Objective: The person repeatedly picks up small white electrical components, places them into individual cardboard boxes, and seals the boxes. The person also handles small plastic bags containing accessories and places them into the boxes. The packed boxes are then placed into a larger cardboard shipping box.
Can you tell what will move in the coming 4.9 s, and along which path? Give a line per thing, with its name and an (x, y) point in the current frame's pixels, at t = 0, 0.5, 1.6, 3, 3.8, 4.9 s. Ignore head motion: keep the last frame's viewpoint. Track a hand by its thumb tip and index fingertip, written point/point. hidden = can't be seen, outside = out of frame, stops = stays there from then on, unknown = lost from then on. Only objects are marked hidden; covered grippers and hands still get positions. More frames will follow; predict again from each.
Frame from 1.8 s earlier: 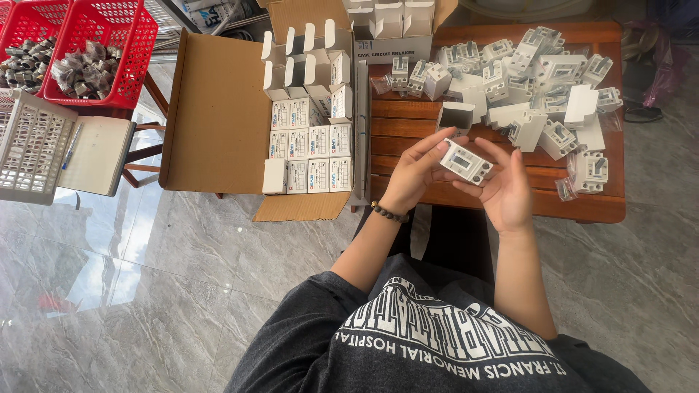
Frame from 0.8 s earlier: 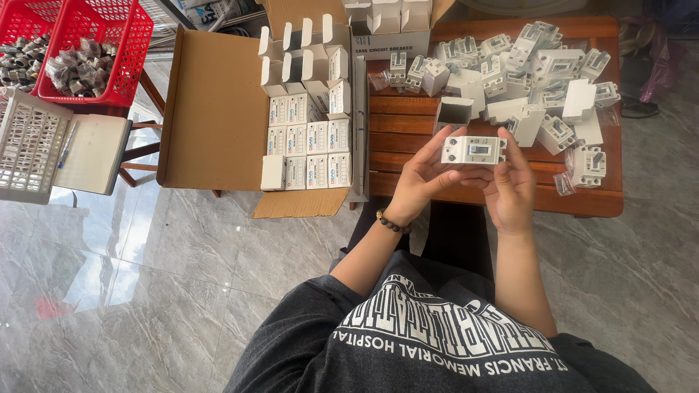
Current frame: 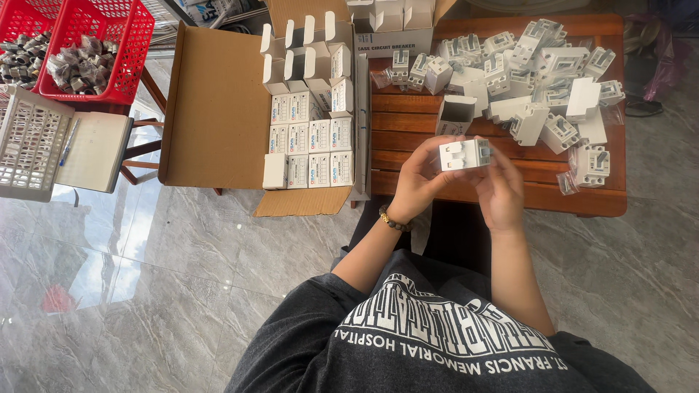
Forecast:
white circuit breaker: (464, 154) (465, 158) (479, 159) (469, 164) (458, 154) (439, 141)
left hand: (463, 172)/(452, 138) (463, 172)/(457, 136) (459, 174)/(452, 142) (466, 176)/(475, 141) (429, 143)/(442, 123) (432, 155)/(424, 126)
right hand: (493, 160)/(483, 136) (481, 166)/(484, 136) (519, 158)/(477, 139) (455, 167)/(480, 145) (478, 158)/(481, 142) (467, 113)/(464, 104)

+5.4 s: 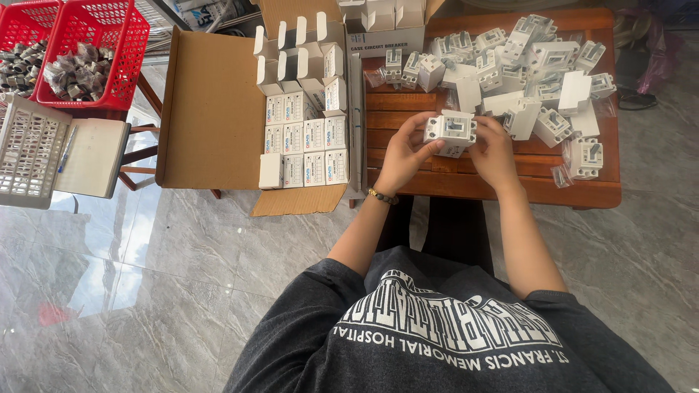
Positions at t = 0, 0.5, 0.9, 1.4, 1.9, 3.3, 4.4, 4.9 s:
small white cardboard box: (453, 140) (456, 140) (457, 142) (458, 140) (456, 139) (452, 121) stops
small clear bag of screws: (560, 176) (560, 176) (560, 176) (560, 176) (560, 176) (560, 177) (448, 154) (451, 145)
left hand: (444, 142)/(435, 113) (442, 138)/(441, 109) (448, 143)/(457, 123) (445, 147)/(452, 136) (438, 153)/(454, 128) (435, 155)/(430, 127) (438, 150)/(437, 149) (445, 151)/(442, 137)
right hand: (468, 136)/(461, 127) (469, 143)/(466, 121) (469, 141)/(463, 119) (471, 139)/(467, 124) (463, 156)/(468, 127) (560, 182)/(562, 178) (467, 157)/(465, 152) (459, 157)/(462, 150)

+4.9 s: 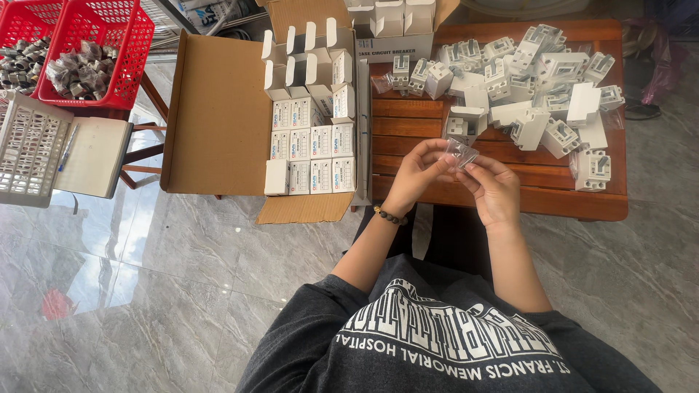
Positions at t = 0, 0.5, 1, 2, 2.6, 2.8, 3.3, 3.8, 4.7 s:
small clear bag of screws: (461, 153) (459, 157) (457, 157) (463, 164) (462, 165) (463, 161) (463, 168) (463, 163) (457, 153)
left hand: (455, 159)/(451, 144) (461, 161)/(458, 150) (456, 159)/(448, 146) (461, 170)/(462, 167) (459, 158)/(458, 151) (457, 156)/(455, 142) (459, 174)/(462, 156) (457, 169)/(455, 163) (456, 158)/(449, 147)
right hand: (467, 164)/(470, 157) (463, 165)/(468, 160) (468, 162)/(467, 157) (473, 161)/(464, 155) (464, 167)/(460, 163) (462, 166)/(461, 163) (465, 167)/(464, 163) (461, 169)/(480, 145) (463, 158)/(467, 149)

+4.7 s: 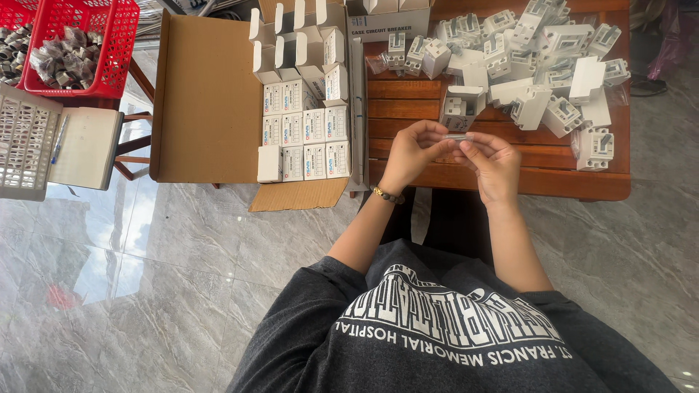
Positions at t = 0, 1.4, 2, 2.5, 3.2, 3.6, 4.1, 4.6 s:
small white cardboard box: (459, 109) (474, 84) (461, 103) (466, 103) (466, 107) (465, 109) (463, 109) (458, 139)
left hand: (454, 142)/(447, 131) (473, 108)/(466, 105) (442, 94)/(441, 88) (453, 97)/(463, 71) (452, 105)/(464, 90) (452, 108)/(464, 93) (454, 122)/(461, 104) (451, 154)/(457, 128)
right hand: (462, 142)/(466, 133) (479, 104)/(485, 101) (486, 99)/(484, 96) (474, 100)/(482, 82) (477, 106)/(479, 93) (476, 108)/(476, 100) (471, 121)/(469, 111) (481, 151)/(486, 125)

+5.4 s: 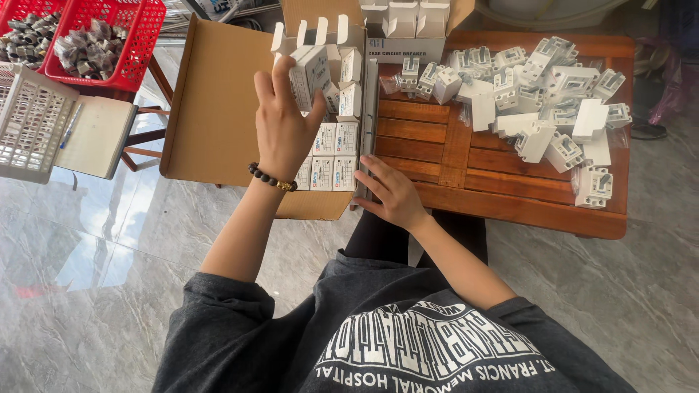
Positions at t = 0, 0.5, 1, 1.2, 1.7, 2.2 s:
small white cardboard box: (310, 76) (321, 106) hidden hidden hidden hidden
left hand: (317, 93)/(292, 65) (330, 116)/(315, 101) (326, 103)/(321, 70) (325, 93)/(326, 70) (342, 97)/(316, 116) (341, 100)/(332, 102)

